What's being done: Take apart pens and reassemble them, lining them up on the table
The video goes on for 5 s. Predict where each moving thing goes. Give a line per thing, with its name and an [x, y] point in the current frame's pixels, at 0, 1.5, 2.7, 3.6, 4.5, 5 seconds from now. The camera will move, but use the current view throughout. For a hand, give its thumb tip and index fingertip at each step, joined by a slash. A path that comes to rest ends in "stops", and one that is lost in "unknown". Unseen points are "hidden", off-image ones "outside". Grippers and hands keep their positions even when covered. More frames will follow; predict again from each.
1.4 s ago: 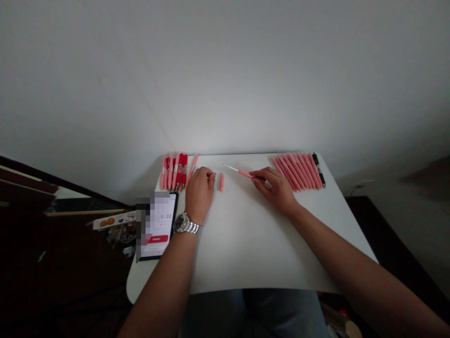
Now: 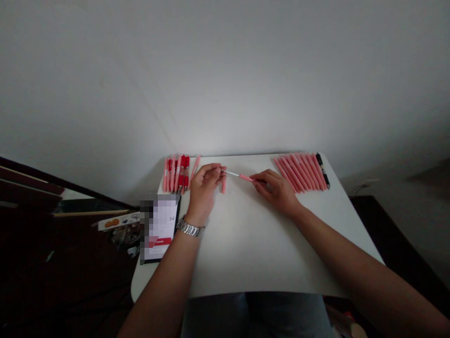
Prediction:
pink pen grip section: [224, 185] [224, 185] [222, 181] [221, 176] [215, 171] [216, 169]
left hand: [221, 170]/[219, 167] [229, 175]/[224, 167] [227, 180]/[222, 183] [225, 175]/[223, 176] [212, 167]/[211, 166] [211, 166]/[209, 168]

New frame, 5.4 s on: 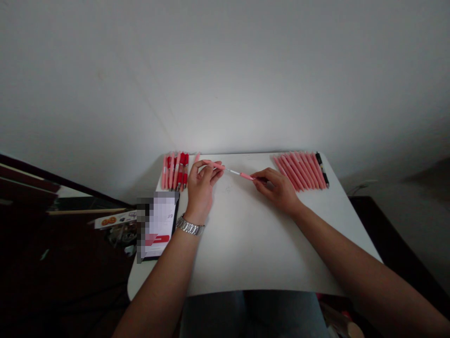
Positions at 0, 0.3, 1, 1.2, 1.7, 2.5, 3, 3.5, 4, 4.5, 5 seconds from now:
pink pen grip section: [217, 165] [220, 167] [226, 170] [227, 171] [227, 170] [225, 168] stops
left hand: [212, 163]/[211, 165] [217, 165]/[215, 165] [228, 170]/[224, 171] [229, 171]/[225, 171] [231, 173]/[231, 170] [228, 170]/[228, 166] [230, 171]/[230, 168] [226, 170]/[227, 167] [229, 171]/[230, 167] [228, 171]/[229, 166] [227, 169]/[227, 166]

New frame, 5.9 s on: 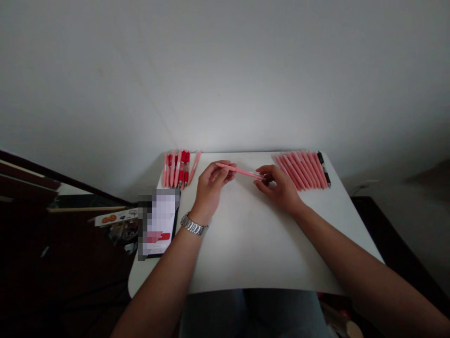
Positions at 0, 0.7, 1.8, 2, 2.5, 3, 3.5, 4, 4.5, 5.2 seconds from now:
pink pen barrel with refill: [248, 173] [248, 174] [249, 172] [249, 172] [249, 173] [249, 172] [250, 174] [249, 174] [251, 172] [261, 176]
pink pen grip section: [226, 166] [226, 166] [227, 167] [228, 168] [230, 169] [229, 169] [231, 170] [231, 170] [232, 170] [246, 186]
left hand: [229, 169]/[229, 164] [229, 169]/[230, 164] [228, 168]/[228, 167] [229, 167]/[228, 168] [230, 169]/[231, 168] [228, 168]/[229, 167] [231, 169]/[232, 167] [232, 170]/[233, 167] [230, 169]/[231, 167] [249, 185]/[247, 181]
right hand: [256, 182]/[257, 173] [256, 182]/[256, 172] [258, 181]/[256, 175] [257, 180]/[257, 174] [260, 178]/[257, 176] [256, 182]/[256, 171] [259, 178]/[258, 177] [261, 178]/[259, 179] [259, 179]/[259, 175] [270, 171]/[269, 175]

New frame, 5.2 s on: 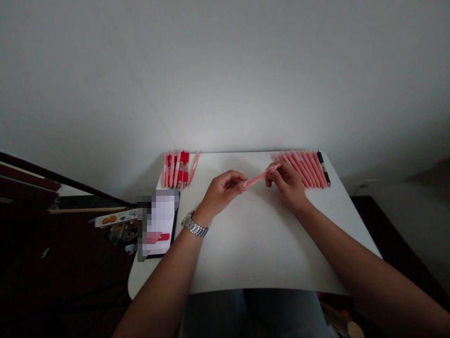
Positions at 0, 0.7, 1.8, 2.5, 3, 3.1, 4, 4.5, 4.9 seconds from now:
pink pen barrel with refill: [261, 176] [256, 183] stops
pink pen grip section: [246, 186] [252, 204] stops
left hand: [248, 185]/[247, 181] [256, 195]/[255, 170] [254, 196]/[252, 171] [255, 197]/[252, 171] [256, 196]/[252, 171] [256, 196]/[252, 171] [255, 195]/[252, 170] stops
right hand: [270, 171]/[269, 175] [260, 175]/[258, 171] [256, 180]/[257, 165] [256, 179]/[256, 165] [256, 178]/[255, 168] [255, 179]/[255, 167] [256, 178]/[256, 167] [255, 178]/[255, 165] [256, 178]/[257, 163]

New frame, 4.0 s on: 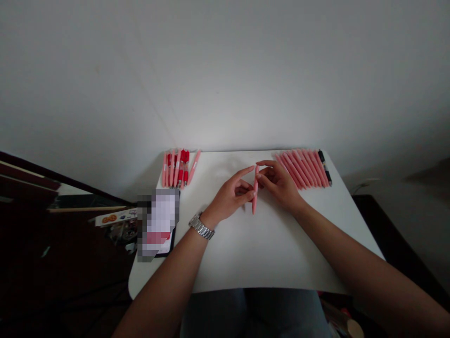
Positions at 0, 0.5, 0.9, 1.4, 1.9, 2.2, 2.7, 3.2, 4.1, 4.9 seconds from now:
pink pen barrel with refill: [256, 184] [256, 183] [255, 182] [253, 177] [257, 176] [253, 182] [250, 183] [251, 174] [281, 164] [279, 170]
pink pen grip section: [254, 205] [254, 204] [253, 202] [253, 198] [254, 195] [259, 199] [260, 200] hidden hidden hidden
left hand: [257, 194]/[254, 169] [257, 194]/[254, 169] [256, 192]/[253, 167] [254, 190]/[250, 167] [250, 180]/[247, 171] [247, 176]/[247, 170] [245, 176]/[244, 171] [242, 172]/[239, 169] [238, 172]/[237, 172] [237, 172]/[238, 172]
right hand: [258, 177]/[258, 166] [257, 177]/[257, 164] [258, 177]/[259, 162] [254, 181]/[255, 180] [257, 180]/[258, 181] [254, 186]/[254, 186] [253, 188]/[253, 185] [258, 185]/[259, 184] [289, 169]/[293, 170] [287, 170]/[291, 171]

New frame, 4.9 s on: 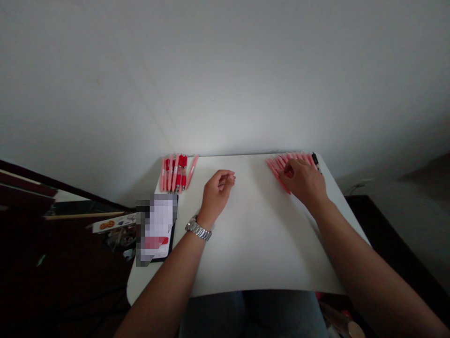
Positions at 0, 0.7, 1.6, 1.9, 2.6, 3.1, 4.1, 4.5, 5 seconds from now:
left hand: [235, 176]/[235, 176] [235, 176]/[236, 176] [235, 177]/[235, 176] [235, 176]/[235, 176] [235, 177]/[236, 176] [235, 177]/[236, 176] [237, 177]/[237, 177] [233, 176]/[235, 176] [217, 174]/[214, 165]
right hand: [283, 173]/[287, 174] [275, 174]/[281, 178] [281, 171]/[287, 174] [281, 171]/[287, 172] [281, 171]/[285, 171] [283, 170]/[285, 171] [257, 184]/[260, 187] stops

